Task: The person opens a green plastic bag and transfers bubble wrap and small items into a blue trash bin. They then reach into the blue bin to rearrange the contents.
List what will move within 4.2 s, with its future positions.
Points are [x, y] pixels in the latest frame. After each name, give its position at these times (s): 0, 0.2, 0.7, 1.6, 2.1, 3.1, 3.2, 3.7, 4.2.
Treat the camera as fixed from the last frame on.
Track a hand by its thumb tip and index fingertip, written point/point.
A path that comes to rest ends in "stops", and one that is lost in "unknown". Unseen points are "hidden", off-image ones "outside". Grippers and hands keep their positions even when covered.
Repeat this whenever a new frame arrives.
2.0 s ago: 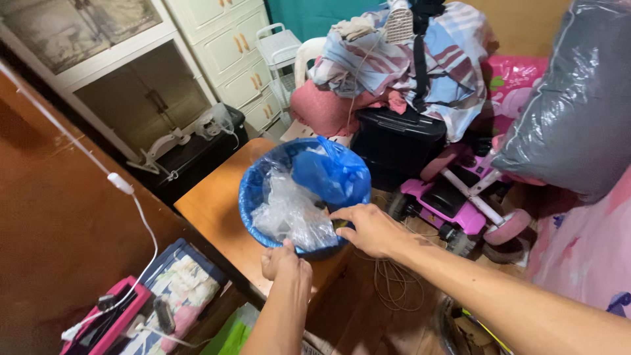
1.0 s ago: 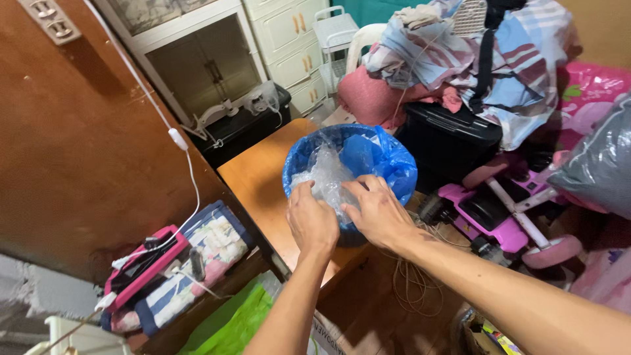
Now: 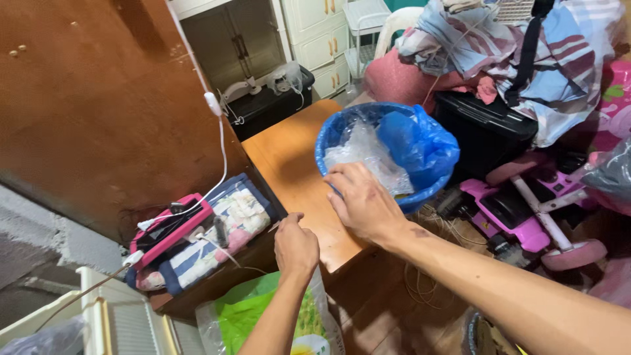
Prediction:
green plastic rice sack: [254, 320] [254, 320] [254, 320] [254, 320] [260, 341] [250, 339] [249, 331] [254, 323] [256, 327]
left hand: [301, 230]/[300, 214] [287, 240]/[290, 226] [252, 270]/[255, 254] [255, 295]/[257, 281] [260, 294]/[259, 286] [260, 308]/[260, 291] [259, 312]/[263, 292] [276, 323]/[287, 312] [233, 309]/[245, 291]
right hand: [330, 197]/[327, 181] [304, 214]/[300, 196] [284, 245]/[280, 228] [275, 264]/[274, 258] [275, 266]/[275, 260] [285, 268]/[285, 264] [287, 265]/[285, 258] [301, 255]/[301, 248] [347, 243]/[325, 229]

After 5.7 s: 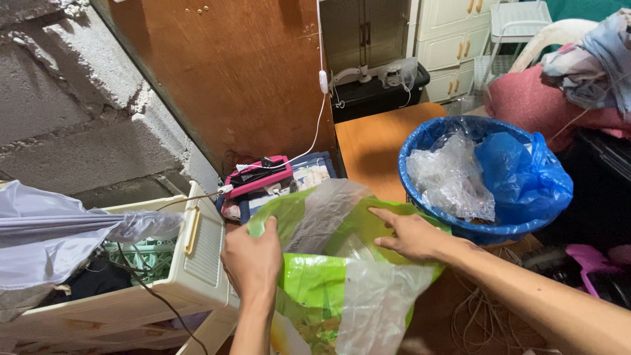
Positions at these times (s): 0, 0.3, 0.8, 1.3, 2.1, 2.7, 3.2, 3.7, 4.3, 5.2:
green plastic rice sack: [340, 266] [339, 252] [365, 245] [377, 238] [372, 235] [372, 233] [373, 231] [373, 229] [374, 231] [373, 235]
clear bubble wrap: [451, 179] [451, 179] [451, 179] [444, 170] [451, 145] [438, 156] [439, 162] [479, 142] [502, 141] [574, 118]
left hand: [270, 218]/[263, 222] [274, 200]/[267, 199] [307, 199]/[302, 197] [319, 194]/[311, 193] [307, 193]/[296, 192] stops
right hand: [376, 243]/[372, 206] [370, 232]/[366, 196] [392, 182]/[391, 178] [444, 208]/[467, 156] [492, 131]/[502, 121] [461, 183]/[466, 161] [455, 177]/[459, 172] [522, 124]/[496, 130] [508, 125]/[510, 123] [587, 115]/[558, 107]

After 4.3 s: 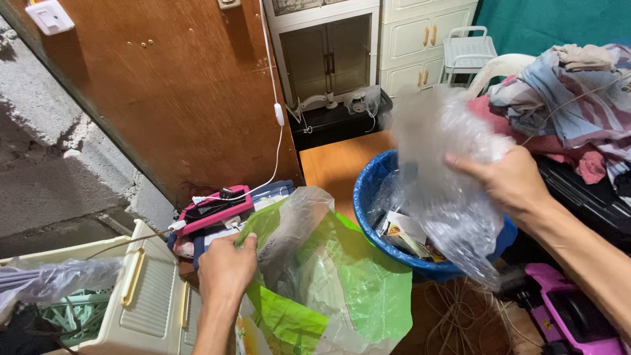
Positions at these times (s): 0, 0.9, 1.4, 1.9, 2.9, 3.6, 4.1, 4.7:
green plastic rice sack: [325, 276] [325, 280] [325, 279] [319, 279] [280, 322] [295, 310] [294, 300] [317, 279]
clear bubble wrap: [449, 177] [514, 154] [477, 173] [422, 222] [301, 233] [285, 283] [269, 285] hidden
left hand: [252, 236]/[243, 236] [253, 236]/[245, 236] [254, 234]/[245, 234] [249, 233]/[238, 233] [225, 247]/[220, 246] [214, 253]/[217, 251] [213, 249]/[213, 247] [245, 237]/[242, 236]
right hand: [451, 163]/[455, 160] [526, 152]/[499, 142] [503, 158]/[474, 157] [432, 203]/[427, 187] [309, 259]/[326, 208] [281, 335]/[284, 297] [291, 308]/[289, 300] [433, 223]/[429, 185]

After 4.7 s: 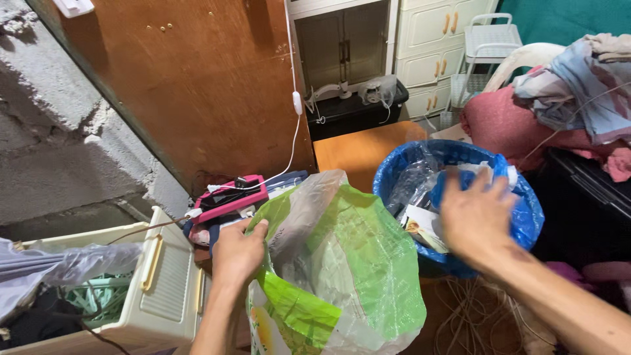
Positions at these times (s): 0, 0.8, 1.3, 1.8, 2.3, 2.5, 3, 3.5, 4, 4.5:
green plastic rice sack: [335, 266] [341, 263] [340, 262] [344, 260] [346, 262] [351, 264] [387, 299] [388, 291] [398, 294] [393, 296]
blue plastic bag: [508, 207] [462, 193] [451, 222] [449, 217] [427, 200] [427, 200] [431, 218] [452, 219] [451, 227] [459, 227]
left hand: [264, 222]/[260, 221] [271, 220]/[265, 217] [272, 220]/[268, 219] [281, 220]/[269, 185] [297, 223]/[304, 214] [309, 220]/[314, 213] [401, 208]/[397, 186] [376, 204]/[366, 204] [399, 214]/[388, 181] [388, 204]/[388, 196]
right hand: [456, 213]/[453, 174] [455, 182]/[463, 166] [464, 190]/[479, 167] [449, 189]/[464, 182] [449, 182]/[478, 155] [439, 208]/[458, 185] [409, 209]/[411, 203] [490, 190]/[492, 187] [428, 210]/[432, 207] [458, 182]/[456, 185]

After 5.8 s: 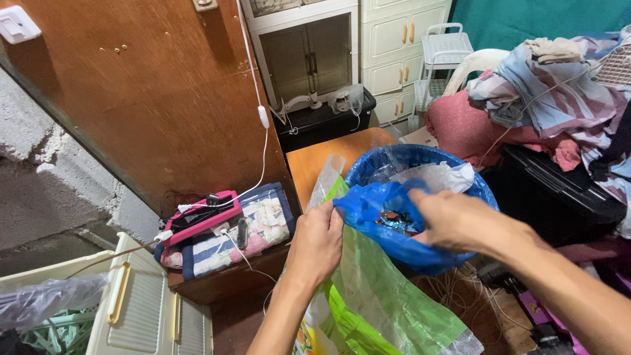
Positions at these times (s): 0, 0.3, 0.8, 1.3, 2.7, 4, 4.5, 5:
green plastic rice sack: [370, 301] [370, 301] [366, 300] [368, 299] [369, 296] [358, 282] [363, 287] [358, 280]
blue plastic bag: [394, 222] [410, 227] [399, 230] [415, 220] [418, 217] [424, 220] [424, 220] [416, 209]
handful of small wrappers: hidden hidden hidden hidden [420, 204] [406, 181] [322, 203] hidden
left hand: [337, 205]/[340, 210] [338, 204]/[337, 215] [334, 199]/[331, 218] [331, 198]/[329, 214] [341, 201]/[338, 210] [298, 224]/[285, 207] [277, 221]/[278, 213] [290, 222]/[281, 200]
right hand: [413, 239]/[418, 204] [406, 193]/[425, 198] [404, 228]/[404, 228] [411, 190]/[401, 196] [402, 197]/[402, 210] [384, 163]/[388, 183] [307, 188]/[313, 208] [384, 136]/[383, 156]

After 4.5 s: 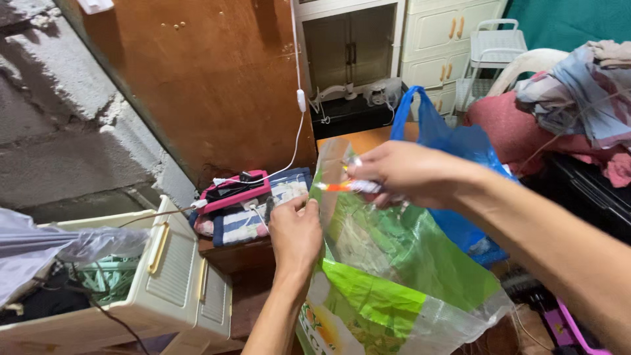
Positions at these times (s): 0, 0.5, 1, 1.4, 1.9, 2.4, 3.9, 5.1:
green plastic rice sack: [389, 271] [385, 264] [404, 289] [406, 281] [404, 278] [404, 275] [403, 281] [408, 276]
blue plastic bag: [458, 168] [450, 201] [445, 184] [433, 202] [439, 200] [446, 204] [458, 214] [456, 217]
handful of small wrappers: hidden hidden hidden hidden hidden [445, 181] [440, 172] [430, 189]
left hand: [312, 200]/[312, 194] [324, 202]/[316, 181] [395, 197]/[379, 181] [370, 178]/[366, 185] [372, 186]/[370, 186] [369, 187]/[366, 185] [384, 194]/[366, 179] [398, 209]/[382, 181]
right hand: [344, 169]/[348, 190] [424, 126]/[421, 147] [390, 226]/[389, 207] [443, 242]/[446, 227] [411, 217]/[404, 210] [453, 185]/[459, 184] [442, 176]/[428, 178] [424, 196]/[437, 214]

